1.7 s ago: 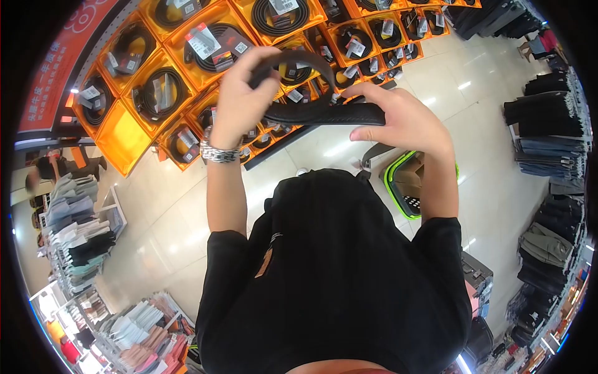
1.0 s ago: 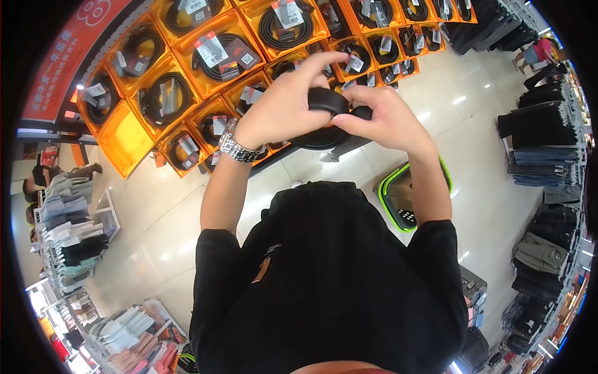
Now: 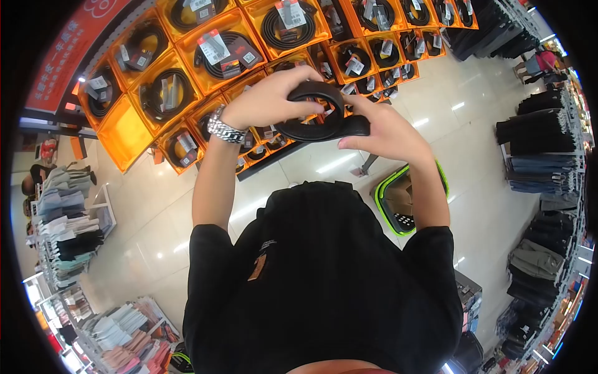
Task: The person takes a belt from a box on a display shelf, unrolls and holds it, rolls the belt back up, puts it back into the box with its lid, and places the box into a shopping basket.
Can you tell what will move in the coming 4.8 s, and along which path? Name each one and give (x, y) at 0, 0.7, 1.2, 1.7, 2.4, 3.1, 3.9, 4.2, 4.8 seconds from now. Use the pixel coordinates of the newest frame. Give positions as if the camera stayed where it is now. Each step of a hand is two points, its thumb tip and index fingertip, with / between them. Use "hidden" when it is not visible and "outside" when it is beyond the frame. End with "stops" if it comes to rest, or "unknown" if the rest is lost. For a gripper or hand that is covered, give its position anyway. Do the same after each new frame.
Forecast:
black leather belt with tags: (315, 112) (326, 91) (319, 123) (322, 90) (280, 112) (306, 103) (314, 131) (304, 117) (283, 103)
left hand: (323, 108)/(319, 94) (312, 84)/(314, 74) (307, 119)/(319, 103) (316, 93)/(317, 86) (269, 105)/(270, 95) (301, 104)/(286, 76) (304, 128)/(308, 116) (301, 113)/(292, 73) (268, 99)/(271, 92)
right hand: (344, 145)/(342, 100) (323, 135)/(328, 105) (332, 145)/(329, 115) (327, 110)/(332, 103) (346, 135)/(348, 114) (321, 119)/(325, 108) (324, 144)/(323, 117) (313, 133)/(319, 119) (314, 151)/(310, 124)

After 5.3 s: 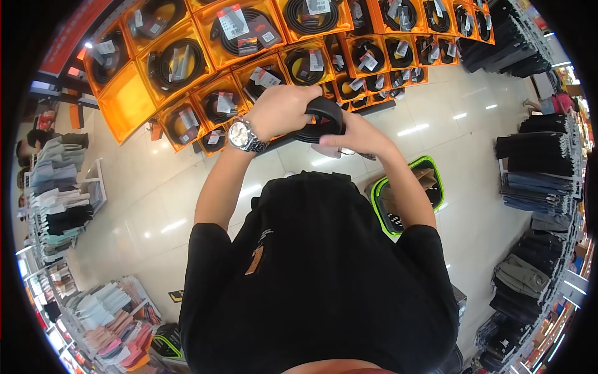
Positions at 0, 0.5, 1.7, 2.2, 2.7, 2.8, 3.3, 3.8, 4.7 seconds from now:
black leather belt with tags: (320, 119) (321, 84) (336, 111) (265, 142) (168, 192) (157, 195) (111, 136) (112, 104) (117, 103)
left hand: (308, 114)/(317, 100) (311, 78)/(306, 69) (320, 114)/(316, 94) (222, 146)/(252, 122) (151, 184)/(167, 170) (140, 187)/(154, 172) (97, 134)/(111, 131) (109, 124)/(97, 109) (117, 125)/(116, 122)
right hand: (323, 145)/(325, 123) (323, 98)/(319, 101) (349, 130)/(350, 105) (282, 164)/(285, 133) (187, 216)/(167, 196) (179, 219)/(157, 200) (126, 141)/(112, 139) (134, 103)/(120, 105) (141, 102)/(125, 106)

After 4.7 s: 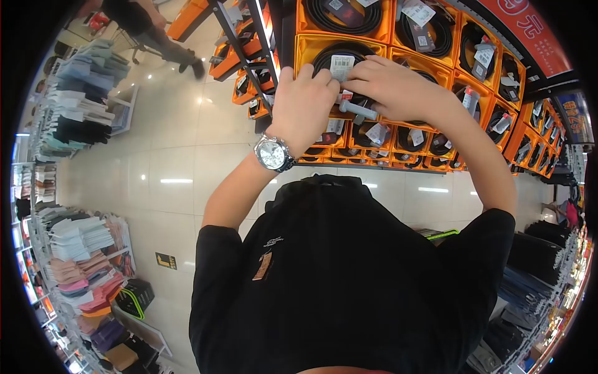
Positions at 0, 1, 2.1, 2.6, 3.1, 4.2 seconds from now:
left hand: (323, 97)/(326, 93) (316, 71)/(333, 61) (319, 106)/(342, 63) (331, 109)/(334, 67) (334, 101)/(332, 70) (322, 94)/(320, 76)
right hand: (375, 102)/(351, 87) (360, 108)/(341, 91) (366, 123)/(370, 113) (347, 95)/(358, 94) (353, 106)/(346, 95) (361, 96)/(365, 84)

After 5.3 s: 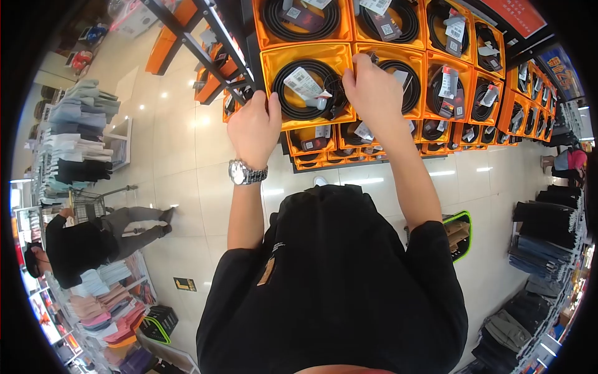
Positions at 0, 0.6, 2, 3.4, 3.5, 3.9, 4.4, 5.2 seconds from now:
black leather belt with tags: (307, 90) (307, 90) (321, 102) (300, 186) (303, 195) (323, 219) hidden hidden
orange satin-lined box: (307, 86) (307, 86) (323, 98) (304, 183) (308, 194) (337, 222) (358, 234) (386, 251)
orange box lid with dark trim: hidden hidden hidden (375, 167) (387, 159) (383, 212) (400, 225) (409, 251)
left hand: (274, 96)/(265, 111) (269, 95)/(263, 110) (278, 108)/(273, 124) (264, 182)/(274, 160) (267, 190)/(277, 167) (325, 199)/(333, 178) (353, 221)/(366, 203) (393, 267)/(379, 234)
right hand: (348, 71)/(360, 70) (347, 79)/(358, 76) (370, 98)/(374, 75) (401, 172)/(378, 158) (422, 175)/(402, 156) (385, 256)/(388, 238) (434, 235)/(438, 200) (421, 250)/(419, 231)

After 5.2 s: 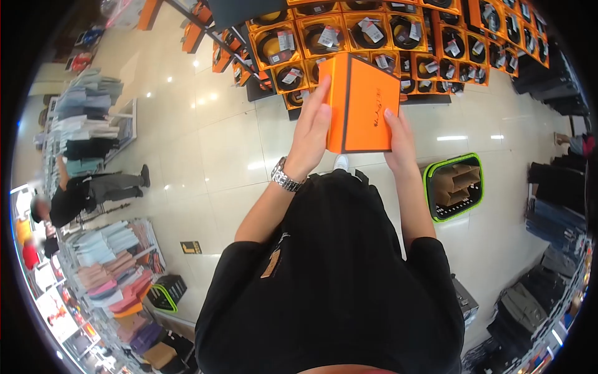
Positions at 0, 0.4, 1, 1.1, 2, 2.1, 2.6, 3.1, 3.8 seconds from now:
orange satin-lined box: (327, 98) (333, 159) (385, 175) (394, 177) (482, 201) (479, 186) hidden hidden hidden
orange box lid with dark trim: (364, 105) (376, 171) (419, 194) (424, 199) (466, 219) (462, 205) (465, 180) (484, 200) (468, 193)
left hand: (334, 108)/(311, 75) (329, 154)/(353, 155) (387, 178)/(401, 175) (403, 185)/(407, 173) (464, 216)/(462, 191) (463, 195)/(459, 180) (466, 164)/(461, 163) (476, 172)/(466, 172) (419, 186)/(414, 184)
right hand: (386, 111)/(382, 97) (399, 173)/(403, 157) (437, 203)/(444, 184) (440, 207)/(452, 189) (472, 238)/(478, 222) (465, 223)/(466, 211) (471, 198)/(466, 190) (486, 211)/(483, 207) (468, 191)/(467, 200)

